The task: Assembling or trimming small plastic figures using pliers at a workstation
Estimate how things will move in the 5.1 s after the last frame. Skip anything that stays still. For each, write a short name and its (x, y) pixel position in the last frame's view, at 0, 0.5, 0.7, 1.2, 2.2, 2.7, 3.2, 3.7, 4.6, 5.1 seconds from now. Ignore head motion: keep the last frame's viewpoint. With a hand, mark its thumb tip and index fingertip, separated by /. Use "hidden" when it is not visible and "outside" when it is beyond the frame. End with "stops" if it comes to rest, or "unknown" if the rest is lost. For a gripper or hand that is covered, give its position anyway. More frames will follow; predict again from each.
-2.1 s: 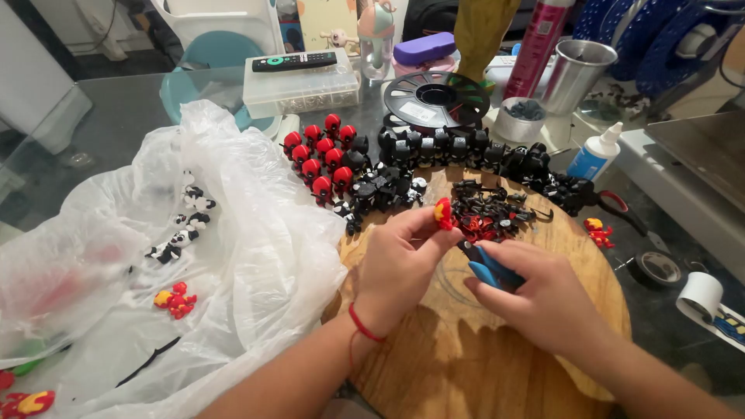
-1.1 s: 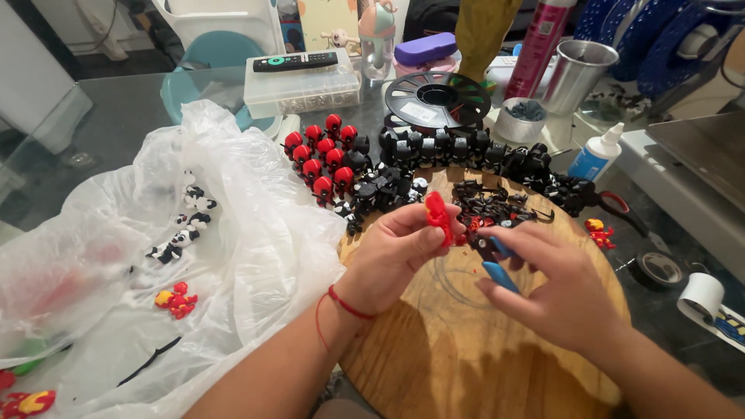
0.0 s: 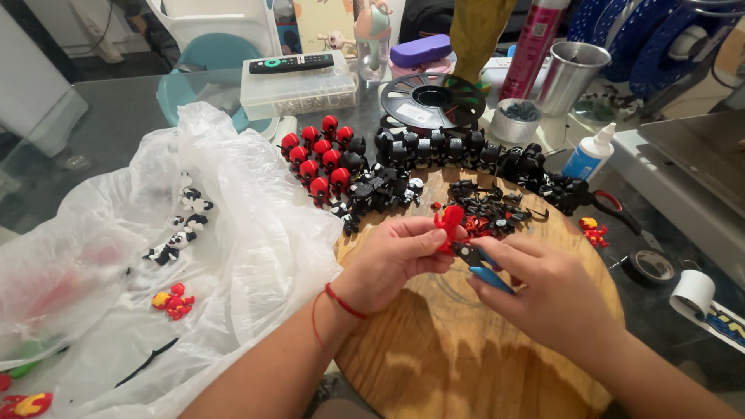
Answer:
blue-handled cutting pliers: (487, 268) (488, 272) (493, 272) (493, 275) (481, 264) (483, 277) (503, 243) (516, 223) (492, 258) (490, 260)
red and yellow Iron Man figure: (449, 227) (447, 224) (444, 225) (446, 227) (443, 220) (441, 219) (427, 207) (425, 209) (442, 220) (444, 222)
left hand: (444, 235)/(461, 234) (440, 234)/(458, 225) (443, 237)/(453, 220) (450, 243)/(456, 224) (446, 237)/(452, 220) (442, 232)/(457, 217) (430, 219)/(440, 205) (431, 220)/(438, 208) (447, 234)/(453, 217) (450, 232)/(459, 218)
right hand: (474, 280)/(475, 246) (468, 290)/(455, 261) (474, 291)/(465, 260) (475, 292)/(462, 268) (468, 278)/(469, 248) (471, 283)/(444, 266) (489, 250)/(484, 222) (517, 237)/(515, 198) (472, 271)/(482, 222) (478, 270)/(481, 232)

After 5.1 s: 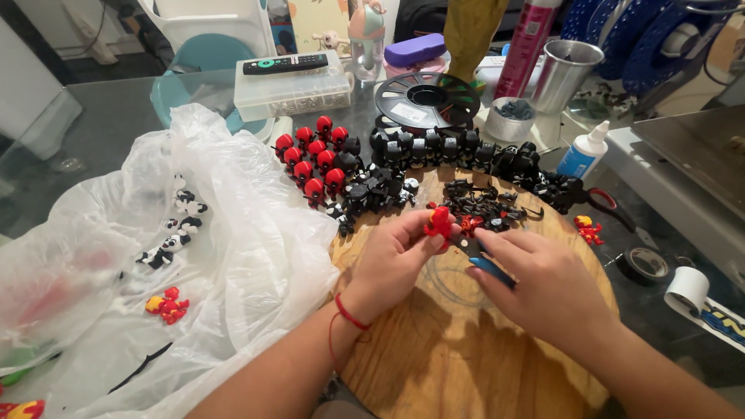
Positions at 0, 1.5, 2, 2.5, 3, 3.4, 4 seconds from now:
blue-handled cutting pliers: (485, 261) (500, 233) (501, 236) (487, 252) (484, 257) (479, 255) (485, 257)
red and yellow Iron Man figure: (439, 223) (426, 212) (428, 212) (437, 216) (444, 224) (439, 218) (438, 218)
left hand: (445, 234)/(455, 219) (424, 218)/(440, 205) (432, 221)/(439, 206) (438, 225)/(445, 212) (448, 232)/(454, 217) (444, 227)/(449, 214) (442, 228)/(446, 215)
right hand: (474, 271)/(477, 233) (487, 246)/(488, 208) (494, 244)/(494, 204) (471, 270)/(468, 227) (468, 277)/(466, 234) (466, 271)/(462, 228) (472, 260)/(472, 225)

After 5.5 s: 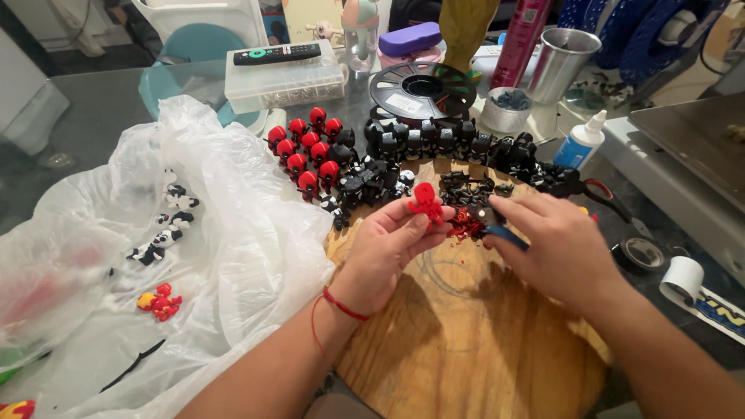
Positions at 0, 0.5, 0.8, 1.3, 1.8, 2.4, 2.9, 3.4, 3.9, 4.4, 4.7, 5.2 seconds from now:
blue-handled cutting pliers: (501, 229) (485, 238) (491, 237) (489, 240) (486, 262) (472, 325) stops
red and yellow Iron Man figure: (425, 203) (433, 217) (440, 229) (437, 230) (431, 206) (456, 222) (473, 232) (489, 240) (535, 321) (520, 284) (524, 257) (516, 253)
left hand: (426, 217)/(437, 205) (432, 234)/(453, 208) (438, 241)/(443, 227) (437, 245)/(434, 232) (432, 226)/(428, 214) (458, 244)/(455, 221) (467, 249)/(463, 235) (451, 238)/(459, 247) (519, 305)/(545, 294) (498, 264)/(513, 247) (513, 280)/(504, 272) (493, 265)/(485, 268)
right hand: (487, 241)/(492, 201) (479, 257)/(478, 216) (478, 261)/(476, 217) (481, 260)/(480, 216) (478, 293)/(467, 254) (472, 244)/(466, 224) (476, 241)/(474, 233) (497, 256)/(489, 243) (546, 321)/(541, 318) (530, 298)/(532, 290) (528, 283)/(534, 263) (536, 276)/(524, 257)

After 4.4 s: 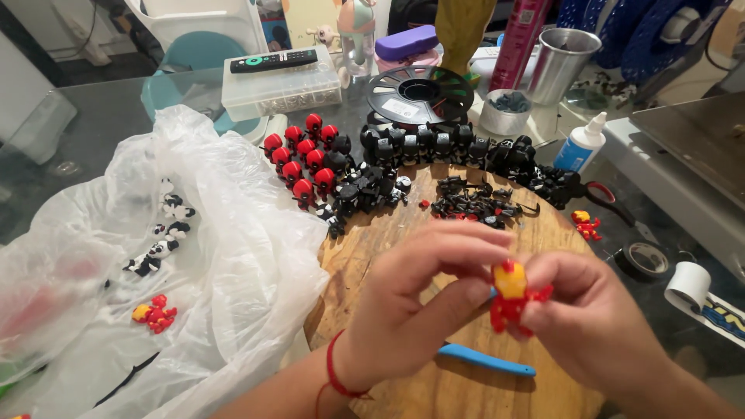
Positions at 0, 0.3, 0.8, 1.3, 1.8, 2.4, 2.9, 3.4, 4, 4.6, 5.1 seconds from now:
red and yellow Iron Man figure: (512, 297) (516, 268) (508, 264) (504, 248) (492, 251) (492, 248) (502, 237) (594, 200) hidden hidden (602, 236)
red and yellow Iron Man figure: (155, 313) (155, 313) (155, 313) (155, 313) (155, 313) (155, 313) (155, 313) (155, 313) (155, 313) (171, 305) (140, 292)
left hand: (486, 279)/(501, 260) (502, 294)/(493, 287) (484, 277)/(474, 281) (491, 280)/(485, 253) (468, 261)/(466, 235) (467, 257)/(461, 245) (469, 279)/(480, 251) (430, 244)/(436, 228) (405, 221)/(407, 208) (175, 323)/(151, 311) (174, 313)/(150, 309)
right hand: (525, 309)/(527, 300) (523, 293)/(529, 273) (530, 287)/(518, 267) (532, 265)/(523, 255) (510, 262)/(503, 243) (513, 252)/(500, 231) (515, 240)/(499, 228) (590, 194)/(587, 194) (532, 189)/(535, 164) (498, 228)/(494, 221) (503, 362)/(458, 284)

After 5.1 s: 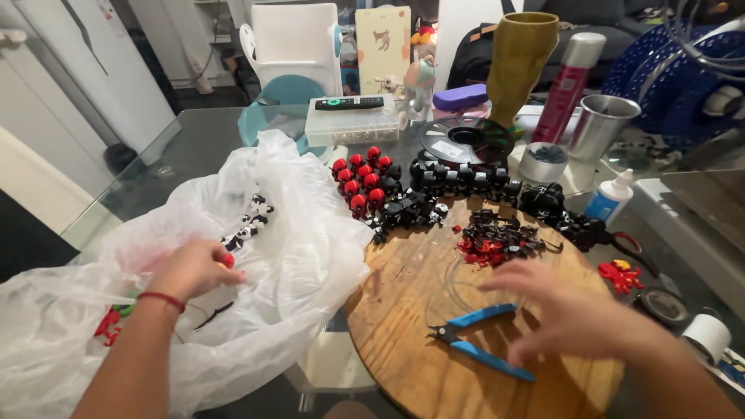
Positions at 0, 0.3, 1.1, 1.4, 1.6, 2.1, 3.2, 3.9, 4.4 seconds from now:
blue-handled cutting pliers: (471, 335) (464, 336) (460, 339) (462, 339) (478, 302) (539, 252) (496, 275) (504, 280) (496, 283)
red and yellow Iron Man figure: (227, 260) (296, 211) (438, 235) (442, 236) (439, 233) (443, 231) (465, 248) (462, 245) (462, 252)
left hand: (247, 281)/(231, 274) (306, 223)/(314, 226) (449, 245)/(445, 233) (451, 247)/(450, 230) (448, 245)/(447, 224) (445, 239)/(447, 223) (457, 250)/(467, 237) (466, 263)/(471, 237) (462, 262)/(469, 235)
right hand: (507, 365)/(476, 295) (502, 376)/(474, 325) (450, 373)/(464, 316) (471, 368)/(462, 331) (480, 322)/(454, 292) (545, 243)/(512, 236) (488, 290)/(480, 243) (493, 290)/(492, 268) (483, 293)/(479, 280)

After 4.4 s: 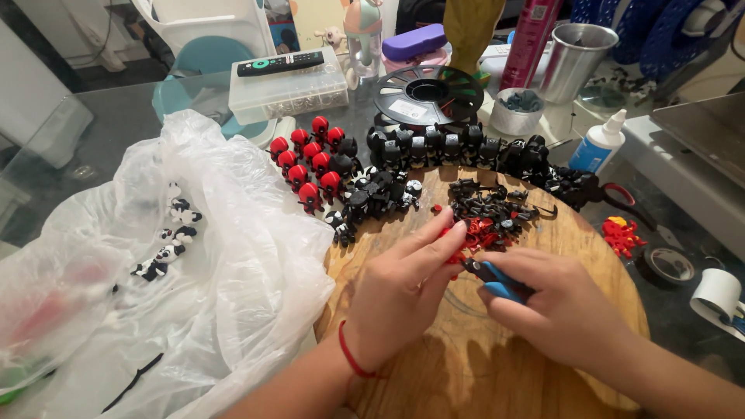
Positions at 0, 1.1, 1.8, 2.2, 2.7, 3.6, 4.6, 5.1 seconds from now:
blue-handled cutting pliers: (498, 280) (513, 262) (504, 269) (505, 258) (513, 240) (506, 259) (501, 271) (504, 265)
red and yellow Iron Man figure: (455, 253) (461, 246) (443, 253) (431, 248) (431, 249) (436, 247) (450, 265) (451, 265)
left hand: (455, 264)/(462, 229) (468, 287)/(464, 213) (439, 252)/(450, 263) (428, 246)/(436, 264) (431, 252)/(434, 264) (439, 251)/(449, 249) (454, 269)/(449, 279) (450, 269)/(441, 283)
right hand: (483, 294)/(475, 276) (499, 275)/(495, 267) (497, 283)/(487, 253) (501, 268)/(492, 243) (510, 261)/(514, 215) (490, 273)/(495, 216) (489, 280)/(494, 218) (496, 280)/(497, 231)

